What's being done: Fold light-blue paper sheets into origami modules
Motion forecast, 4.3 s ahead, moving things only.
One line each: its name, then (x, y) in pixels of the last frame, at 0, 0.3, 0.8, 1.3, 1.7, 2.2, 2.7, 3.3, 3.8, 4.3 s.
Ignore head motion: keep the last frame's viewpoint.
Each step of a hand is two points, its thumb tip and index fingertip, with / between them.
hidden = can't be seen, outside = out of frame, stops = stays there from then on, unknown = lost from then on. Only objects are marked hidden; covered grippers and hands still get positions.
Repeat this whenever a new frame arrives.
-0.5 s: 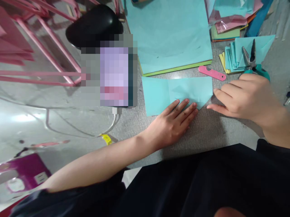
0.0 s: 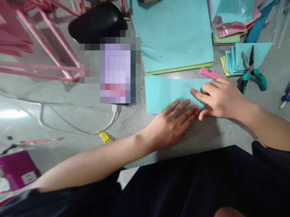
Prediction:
folded light-blue paper: (179, 95) (178, 94) (174, 93) (191, 100) (199, 113) (209, 117) (206, 116) (209, 114) (207, 116) (207, 116)
left hand: (185, 123)/(197, 114) (186, 123)/(197, 113) (193, 123)/(189, 108) (176, 107)/(171, 114) (191, 128)/(184, 90) (193, 132)/(197, 116) (191, 131)/(194, 122) (193, 128)/(196, 122) (194, 129)/(196, 129) (194, 131)/(198, 125)
right hand: (194, 119)/(189, 92) (188, 101)/(191, 80) (201, 108)/(204, 111) (198, 122)/(204, 80) (200, 110)/(204, 105) (195, 108)/(196, 95) (194, 129)/(191, 119) (201, 128)/(198, 129) (205, 119)/(203, 124) (205, 118)/(199, 122)

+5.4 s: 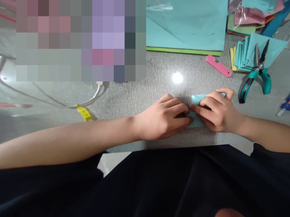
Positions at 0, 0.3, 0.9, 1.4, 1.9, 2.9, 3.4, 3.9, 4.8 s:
folded light-blue paper: (204, 110) (205, 109) (205, 108) (207, 107) (206, 107) (202, 108) (202, 109) (206, 120) (194, 115)
left hand: (187, 123)/(189, 121) (187, 121)/(187, 120) (185, 123)/(179, 126) (183, 121)/(183, 123) (184, 123)/(180, 126) (184, 122)/(189, 121) (187, 125)/(189, 119) (189, 118)/(188, 106) (182, 109)/(189, 104)
right hand: (199, 111)/(188, 108) (198, 110)/(191, 103) (199, 108)/(190, 103) (193, 114)/(198, 117) (192, 126)/(190, 108) (207, 100)/(198, 89) (196, 111)/(194, 92) (193, 113)/(207, 105) (194, 120)/(194, 127)

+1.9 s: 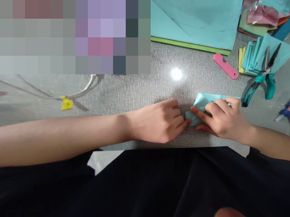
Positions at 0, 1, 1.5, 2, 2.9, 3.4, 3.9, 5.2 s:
folded light-blue paper: (208, 108) (204, 109) (205, 110) (207, 122) (197, 116) (209, 108) (207, 113) (211, 109)
left hand: (185, 124)/(180, 126) (185, 122)/(190, 121) (188, 126)/(190, 120) (191, 119)/(190, 106) (185, 109)/(193, 105) (181, 112)/(197, 112) (178, 118)/(197, 119) (177, 128)/(204, 115)
right hand: (193, 127)/(192, 108) (210, 101)/(202, 89) (198, 112)/(198, 93) (195, 114)/(210, 107) (198, 122)/(197, 129) (201, 112)/(195, 116) (200, 120)/(193, 124) (206, 109)/(209, 107)

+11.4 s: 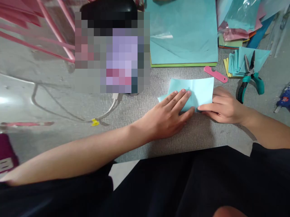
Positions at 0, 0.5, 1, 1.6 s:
left hand: (181, 120)/(193, 109) (181, 120)/(198, 109) (186, 128)/(197, 111) (188, 124)/(191, 111)
right hand: (201, 110)/(196, 110) (204, 110)/(195, 113) (200, 109)/(201, 110) (199, 104)/(193, 107)

